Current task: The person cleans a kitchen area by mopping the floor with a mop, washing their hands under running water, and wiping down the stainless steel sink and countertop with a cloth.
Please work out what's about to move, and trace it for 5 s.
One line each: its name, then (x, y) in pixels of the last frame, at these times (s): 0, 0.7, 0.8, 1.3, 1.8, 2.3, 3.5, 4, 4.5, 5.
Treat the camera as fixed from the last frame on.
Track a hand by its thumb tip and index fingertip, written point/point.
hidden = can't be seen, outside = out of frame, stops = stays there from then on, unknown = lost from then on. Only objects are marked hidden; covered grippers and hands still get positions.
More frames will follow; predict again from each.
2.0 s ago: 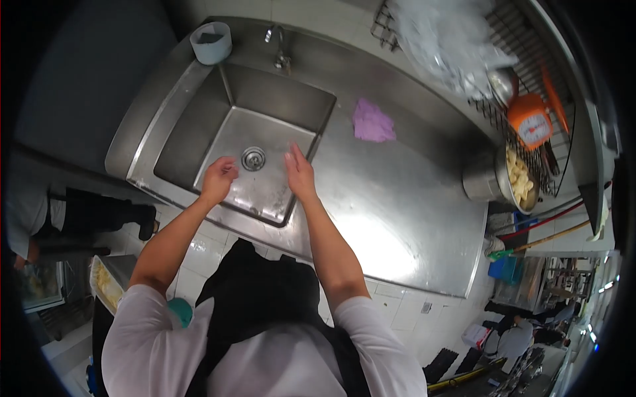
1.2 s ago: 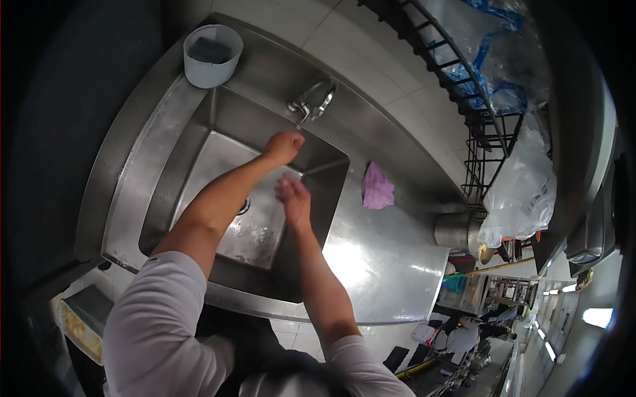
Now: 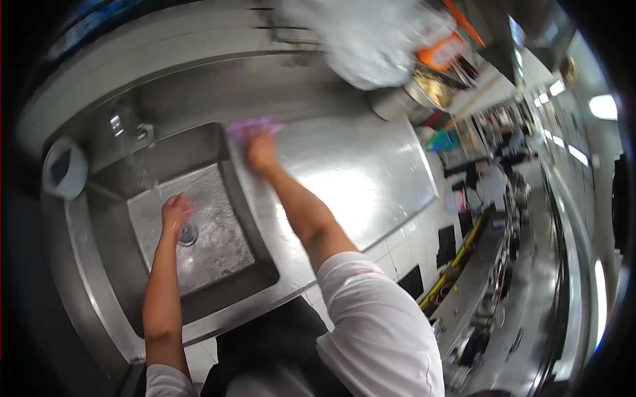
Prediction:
purple cloth: (252, 130) (423, 195) (420, 194) (320, 158) (417, 180) (375, 181) (383, 214) (231, 224) (147, 184) (149, 181)
left hand: (184, 194)/(187, 198) (253, 185)/(240, 183) (255, 185)/(241, 182) (241, 194)/(230, 195) (241, 188)/(235, 193) (249, 186)/(238, 191) (228, 224)/(236, 230) (176, 173)/(182, 169) (124, 177)/(144, 168) (145, 177)/(144, 174)
right hand: (253, 141)/(250, 130) (427, 187)/(432, 191) (419, 180)/(428, 182) (305, 165)/(303, 149) (428, 178)/(424, 168) (370, 187)/(380, 174) (381, 224)/(385, 212) (239, 229)/(227, 218) (136, 164)/(140, 158) (141, 177)/(134, 182)

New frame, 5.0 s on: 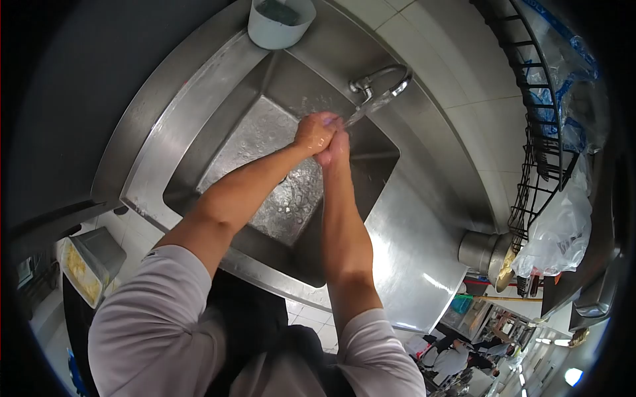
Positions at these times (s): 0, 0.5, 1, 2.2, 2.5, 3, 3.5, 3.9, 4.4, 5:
purple cloth: (331, 127) (304, 155) (299, 172) (459, 309) (428, 311) (447, 269) (449, 205) (440, 254) (442, 309) (378, 304)
left hand: (336, 122)/(333, 117) (308, 121)/(292, 120) (299, 150)/(299, 155) (468, 295)/(470, 293) (412, 336)/(425, 321) (381, 270)/(396, 249) (380, 270)/(394, 248) (379, 269)/(397, 251) (382, 269)/(400, 255) (368, 265)/(382, 252)
right hand: (334, 119)/(325, 113) (297, 147)/(300, 132) (311, 151)/(303, 162) (462, 322)/(465, 312) (434, 312)/(442, 307) (455, 257)/(461, 264) (444, 200)/(452, 198) (430, 258)/(442, 254) (437, 310)/(444, 309) (360, 315)/(375, 303)

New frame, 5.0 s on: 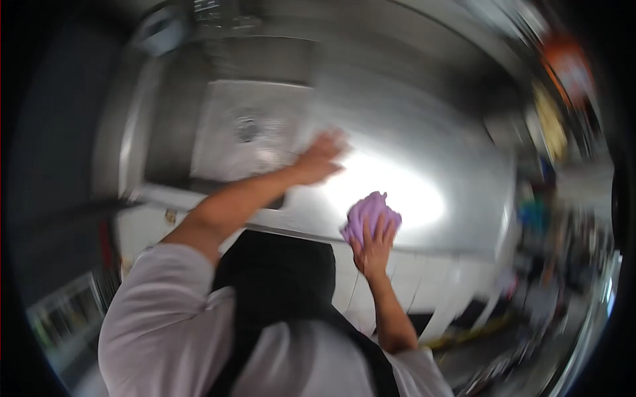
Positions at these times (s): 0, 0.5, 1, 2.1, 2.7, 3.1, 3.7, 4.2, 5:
purple cloth: (372, 217) (189, 211) (120, 194) (119, 188) (155, 66) (238, 61) (126, 120) (139, 95) (218, 54)
left hand: (339, 171)/(349, 149) (153, 210)/(142, 200) (120, 213)/(115, 208) (118, 209)/(123, 204) (141, 174)/(127, 167) (142, 172)/(130, 166) (136, 176)/(126, 171) (131, 178)/(122, 175) (142, 70)/(145, 76)
right hand: (352, 239)/(366, 217) (199, 231)/(185, 215) (126, 208)/(117, 197) (124, 199)/(117, 194) (156, 74)/(160, 62) (230, 50)/(229, 50) (117, 131)/(125, 115) (134, 106)/(138, 96) (205, 57)/(208, 53)

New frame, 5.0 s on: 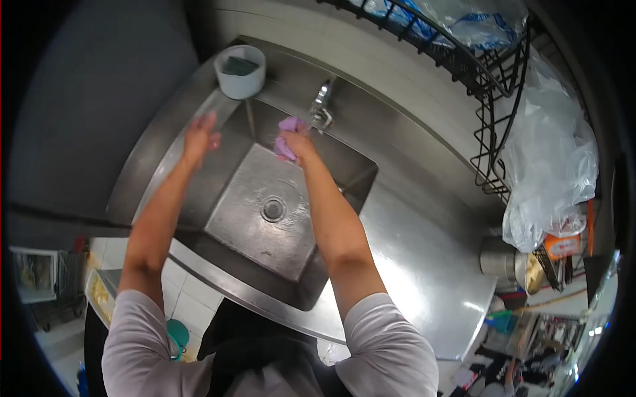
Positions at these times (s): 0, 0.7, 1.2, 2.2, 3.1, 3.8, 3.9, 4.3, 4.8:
purple cloth: (289, 138) (384, 146) (278, 162) (259, 87) (371, 161) (284, 150) (283, 150) (291, 147) (279, 160)
white plastic tub with scouring pad: (240, 71) (232, 83) (178, 186) (163, 200) (249, 72) stops
left hand: (212, 114)/(207, 117) (211, 94)/(215, 95) (152, 197)/(160, 189) (138, 209)/(147, 200) (227, 76)/(230, 80) (278, 128)/(291, 137) (276, 126)/(298, 134) (294, 140)/(300, 138) (287, 162)/(289, 155)
right hand: (277, 135)/(278, 130) (369, 146)/(380, 134) (276, 150)/(278, 145) (258, 90)/(263, 80) (373, 157)/(376, 147) (278, 146)/(276, 142) (278, 132)/(279, 130) (302, 142)/(301, 143) (296, 153)/(283, 149)

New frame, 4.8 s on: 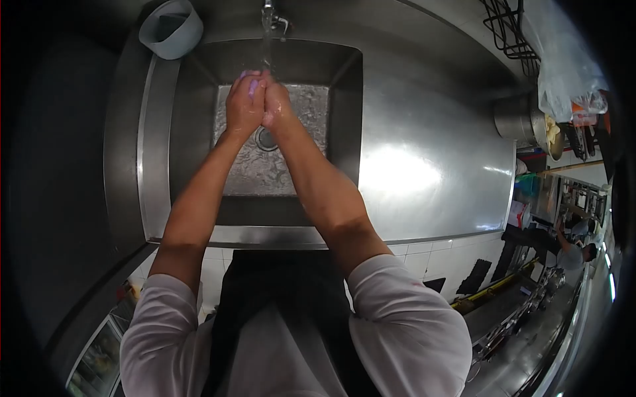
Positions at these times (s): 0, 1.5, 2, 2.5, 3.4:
purple cloth: (253, 87) (342, 160) (425, 187) (478, 174) (417, 194)
left hand: (264, 84)/(262, 76) (318, 118)/(326, 122) (430, 137)/(423, 130) (400, 163)/(398, 134) (418, 208)/(414, 184)
right hand: (268, 71)/(251, 74) (385, 165)/(373, 146) (445, 205)/(462, 196) (467, 170)/(482, 169) (455, 204)/(420, 187)

